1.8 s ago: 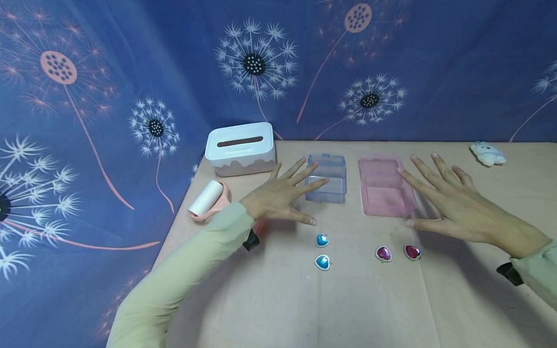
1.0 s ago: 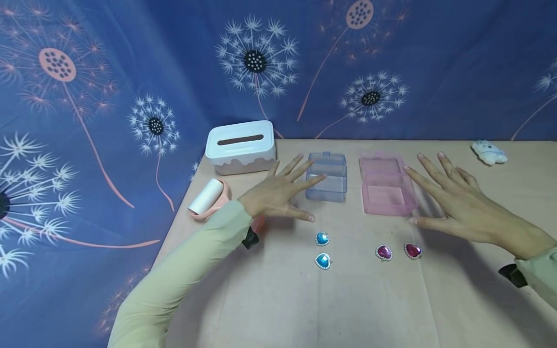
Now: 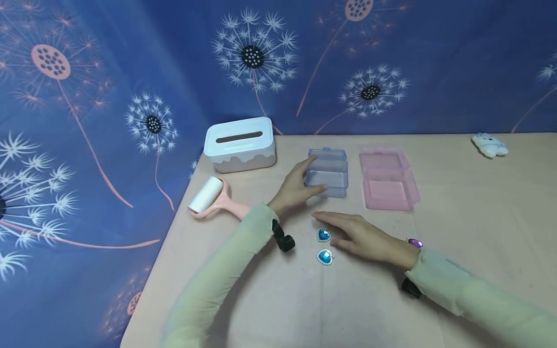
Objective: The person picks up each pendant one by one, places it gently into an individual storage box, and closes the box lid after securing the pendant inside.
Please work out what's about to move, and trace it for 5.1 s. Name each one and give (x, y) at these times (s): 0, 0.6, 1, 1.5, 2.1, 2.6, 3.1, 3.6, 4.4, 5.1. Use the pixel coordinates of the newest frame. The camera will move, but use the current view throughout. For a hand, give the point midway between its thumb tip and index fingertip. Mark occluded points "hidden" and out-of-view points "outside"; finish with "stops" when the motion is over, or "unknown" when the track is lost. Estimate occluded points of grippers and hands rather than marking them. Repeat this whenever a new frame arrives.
blue heart pendant: (324, 235) (325, 236) (323, 234) (330, 200) (326, 160) (319, 173) (314, 179) stops
right hand: (329, 230) (330, 241) (327, 238) (336, 203) (332, 162) (322, 174) (320, 182) (321, 182) (335, 223) (327, 263)

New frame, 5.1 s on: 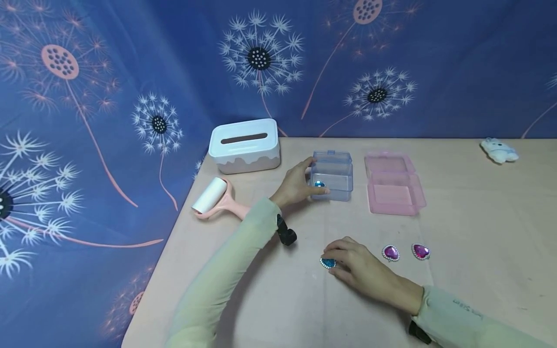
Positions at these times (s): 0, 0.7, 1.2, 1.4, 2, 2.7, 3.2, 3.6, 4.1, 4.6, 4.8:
blue heart pendant: (328, 262) (331, 219) (333, 168) (332, 165) (334, 178) (333, 184) (334, 184) stops
right hand: (331, 267) (335, 223) (338, 170) (336, 168) (338, 182) (339, 187) (340, 187) (357, 178) (413, 225) (431, 252) (430, 255)

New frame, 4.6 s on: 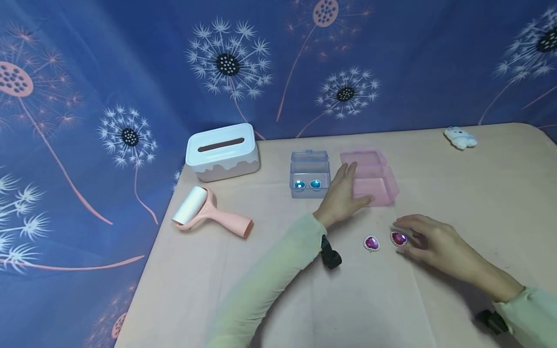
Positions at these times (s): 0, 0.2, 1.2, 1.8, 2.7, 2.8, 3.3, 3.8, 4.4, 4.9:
magenta heart pendant: (399, 238) (398, 238) (409, 183) (372, 173) (357, 187) stops
right hand: (404, 240) (404, 243) (416, 190) (379, 175) (364, 189) (365, 190) (373, 182) (379, 232) (375, 249) (376, 248)

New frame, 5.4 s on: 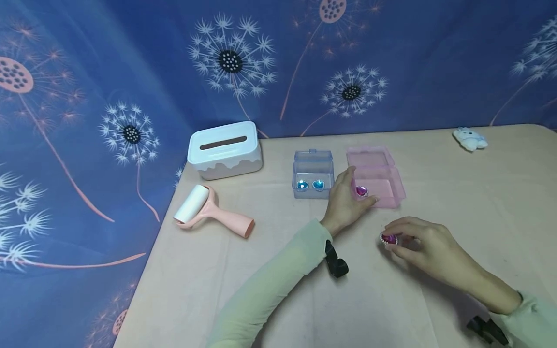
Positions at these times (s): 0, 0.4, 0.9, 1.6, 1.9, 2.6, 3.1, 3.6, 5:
magenta heart pendant: (389, 238) (398, 194) (380, 175) (378, 188) stops
right hand: (395, 243) (404, 199) (387, 180) (384, 194) (384, 194) (403, 147) (400, 136) (404, 152) (404, 174)

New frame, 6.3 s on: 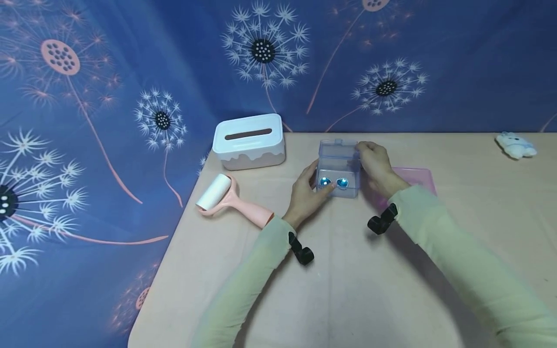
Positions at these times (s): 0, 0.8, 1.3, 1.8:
right hand: (365, 143) (358, 138) (352, 169) (349, 176)

